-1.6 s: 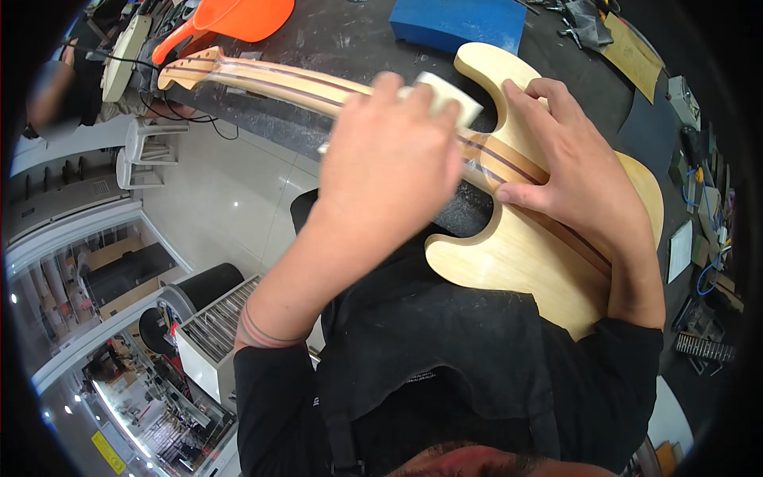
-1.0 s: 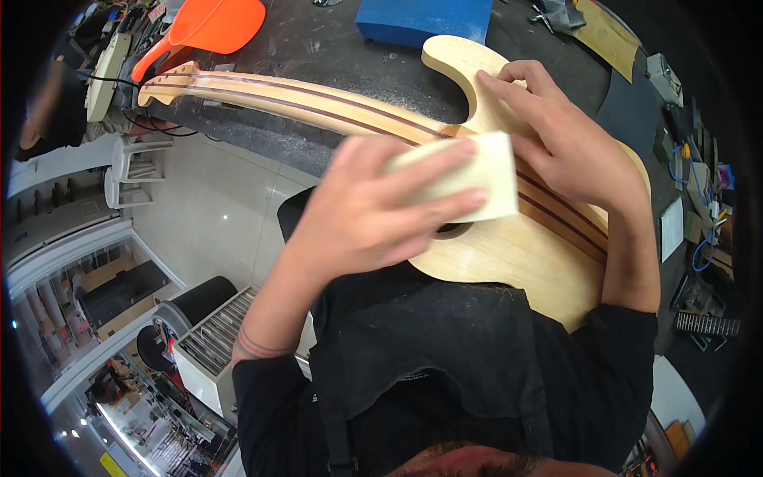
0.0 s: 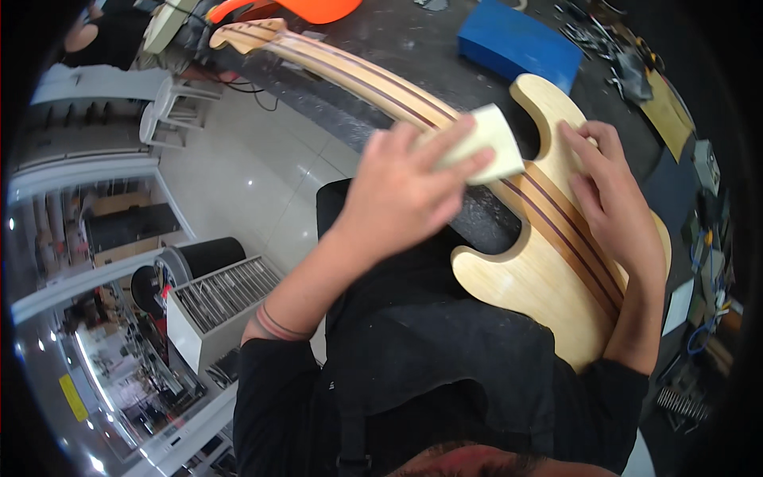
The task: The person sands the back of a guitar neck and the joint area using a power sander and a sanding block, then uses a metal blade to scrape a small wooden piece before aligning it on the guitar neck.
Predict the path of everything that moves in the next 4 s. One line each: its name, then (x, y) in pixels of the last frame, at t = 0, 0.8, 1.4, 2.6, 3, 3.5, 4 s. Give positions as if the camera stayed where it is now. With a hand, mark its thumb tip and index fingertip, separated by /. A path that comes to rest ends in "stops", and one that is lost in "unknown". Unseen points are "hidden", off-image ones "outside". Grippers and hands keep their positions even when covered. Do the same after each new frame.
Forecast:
pale yellow sanding block: (475, 148) (293, 40) (305, 61) (446, 174) (465, 190) (259, 146) (250, 144)
left hand: (444, 186)/(489, 152) (284, 63)/(289, 36) (304, 89)/(304, 60) (408, 202)/(453, 179) (426, 223)/(471, 198) (230, 162)/(241, 118) (203, 157)/(235, 108)
right hand: (583, 176)/(564, 131) (578, 177)/(562, 125) (574, 176)/(557, 125) (572, 174)/(563, 126) (571, 173)/(562, 125) (583, 159)/(564, 135) (531, 210)/(518, 175)

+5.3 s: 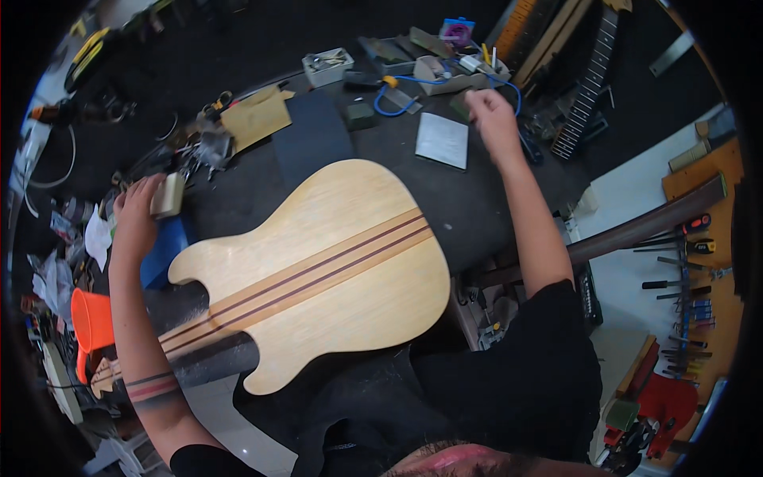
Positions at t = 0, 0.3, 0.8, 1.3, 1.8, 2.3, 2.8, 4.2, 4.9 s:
pale yellow sanding block: (169, 194) (177, 179) stops
worn brownish metal blade: hidden hidden hidden hidden hidden hidden hidden (224, 379) (214, 459)
left hand: (148, 213)/(157, 177) (152, 222)/(161, 183) (94, 390)/(77, 367) (103, 416)/(87, 401) (120, 405)/(105, 393) (164, 327)/(150, 299) (151, 362)/(136, 341) (242, 383)/(242, 373) (221, 459)/(219, 459)
right hand: (468, 94)/(466, 104) (507, 55)/(510, 55) (488, 49)/(492, 49) (500, 40)/(491, 35) (515, 47)/(511, 43) (499, 57)/(493, 51) (519, 67)/(514, 64) (273, 375)/(255, 386) (265, 413)/(255, 414)

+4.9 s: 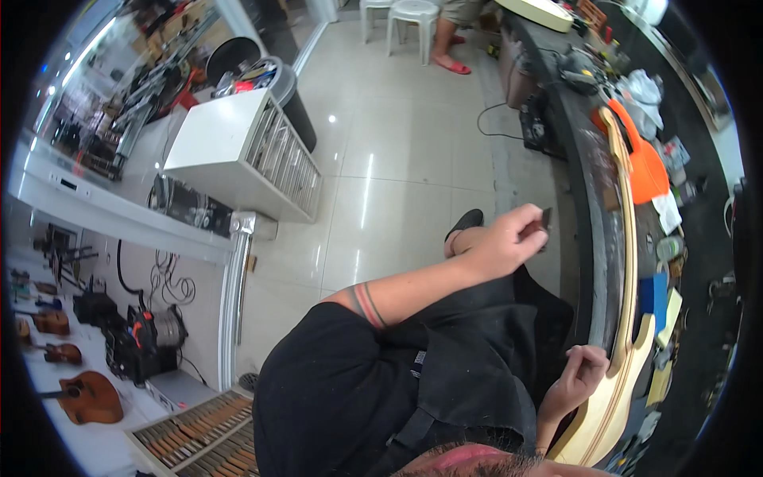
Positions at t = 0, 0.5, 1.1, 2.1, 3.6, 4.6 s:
worn brownish metal blade: (545, 227) (249, 48) hidden hidden hidden hidden
left hand: (542, 238)/(538, 230) (277, 58)/(267, 69) (416, 306)/(418, 307) (450, 215)/(448, 214) (430, 422)/(428, 433) (457, 425)/(456, 435)
right hand: (577, 351)/(584, 345) (542, 293)/(542, 293) (545, 271)/(547, 254) (431, 427)/(441, 429) outside outside

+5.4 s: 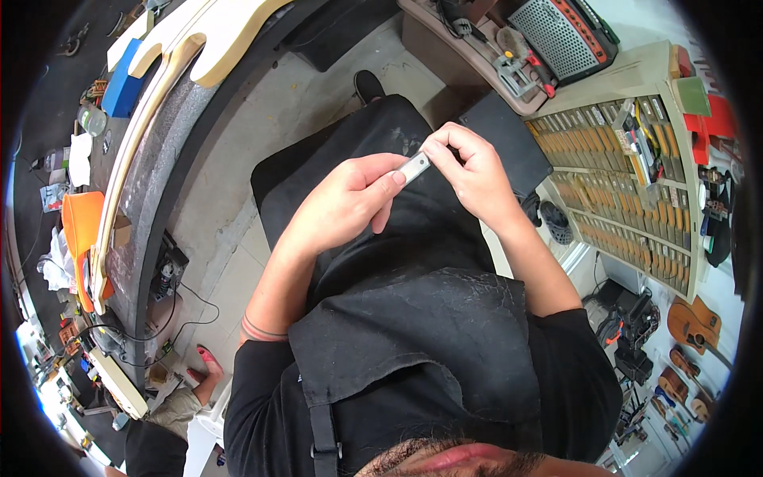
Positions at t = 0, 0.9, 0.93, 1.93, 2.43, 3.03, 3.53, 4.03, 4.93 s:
translucent plastic blade case: (411, 169) (384, 187) (383, 189) (406, 201) (409, 197) (387, 177) (317, 164) (221, 191) (320, 135)
small black case cap: hidden (438, 173) (438, 174) (441, 181) (448, 175) (508, 137) hidden hidden (333, 90)
long silver metal blade: hidden hidden hidden hidden (428, 192) (445, 160) (148, 78) (118, 167) hidden
left hand: (404, 174)/(415, 174) (370, 184)/(377, 190) (368, 184)/(376, 191) (404, 196)/(401, 206) (410, 198)/(405, 203) (385, 184)/(391, 180) (313, 174)/(320, 165) (227, 204)/(232, 195) (325, 142)/(336, 129)
right hand: (428, 144)/(426, 153) (417, 175)/(417, 178) (418, 177)/(418, 179) (421, 190)/(425, 187) (436, 182)/(443, 175) (480, 144)/(487, 138) (208, 5)/(221, 2) (123, 99)/(127, 87) (346, 77)/(337, 63)

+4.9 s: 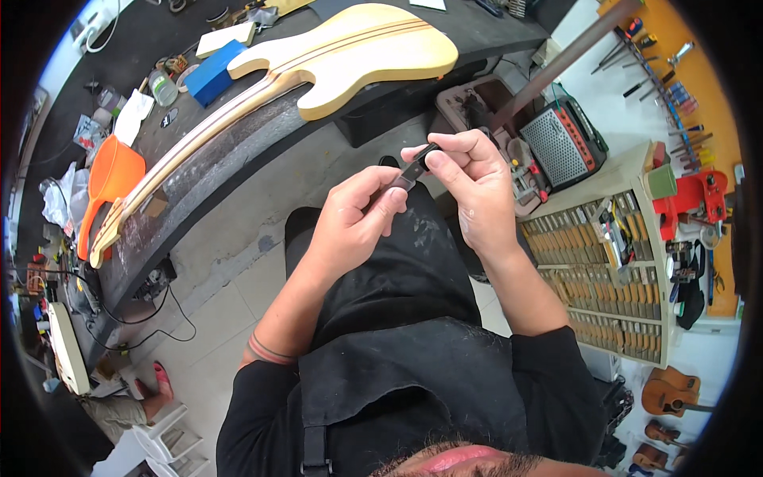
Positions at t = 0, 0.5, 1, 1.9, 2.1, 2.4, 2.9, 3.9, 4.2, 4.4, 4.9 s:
translucent plastic blade case: (401, 185) (458, 180) (516, 206) (515, 236) (513, 242) (509, 246) (502, 235) (502, 222) stops
small black case cap: (423, 157) (478, 172) (526, 208) (539, 229) (537, 235) (539, 249) (569, 256) (532, 220) (528, 219) (532, 219) (520, 218)
left hand: (400, 192)/(405, 186) (460, 183)/(457, 173) (516, 213)/(515, 198) (519, 241)/(524, 220) (518, 245)/(524, 225) (506, 249)/(511, 234) (506, 245)/(506, 231) (500, 228)/(508, 211) stops
right hand: (434, 152)/(430, 142) (477, 178)/(478, 162) (533, 210)/(530, 202) (540, 230)/(541, 215) (540, 237)/(544, 222) (527, 253)/(540, 240) (553, 258)/(578, 246) (538, 221)/(544, 224) (529, 220)/(539, 221) (533, 220)/(543, 221) (521, 219)/(530, 219)

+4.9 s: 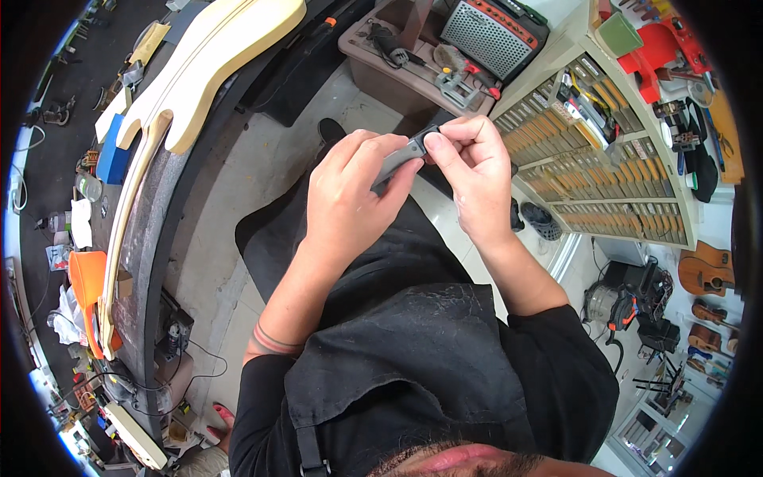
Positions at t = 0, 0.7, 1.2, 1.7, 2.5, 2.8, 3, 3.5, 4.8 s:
translucent plastic blade case: (399, 160) (562, 102) hidden hidden hidden hidden hidden hidden hidden
small black case cap: (428, 138) (589, 111) hidden hidden hidden hidden hidden hidden hidden
long silver metal blade: hidden hidden hidden (129, 222) (135, 230) (120, 212) (105, 189) (140, 133) (152, 140)
left hand: (409, 163)/(401, 143) (386, 158)/(376, 111) (194, 232)/(185, 209) (122, 216)/(120, 208) (129, 241)/(124, 237) (117, 223)/(112, 224) (98, 204)/(94, 202) (132, 140)/(136, 128) (147, 145)/(143, 136)
right hand: (429, 139)/(443, 133) (590, 110)/(591, 113) (376, 133)/(359, 126) (352, 260)/(359, 254) (289, 223)/(292, 217) (260, 194)/(261, 186) (247, 190)/(256, 185) (145, 138)/(141, 120) (163, 141)/(153, 134)

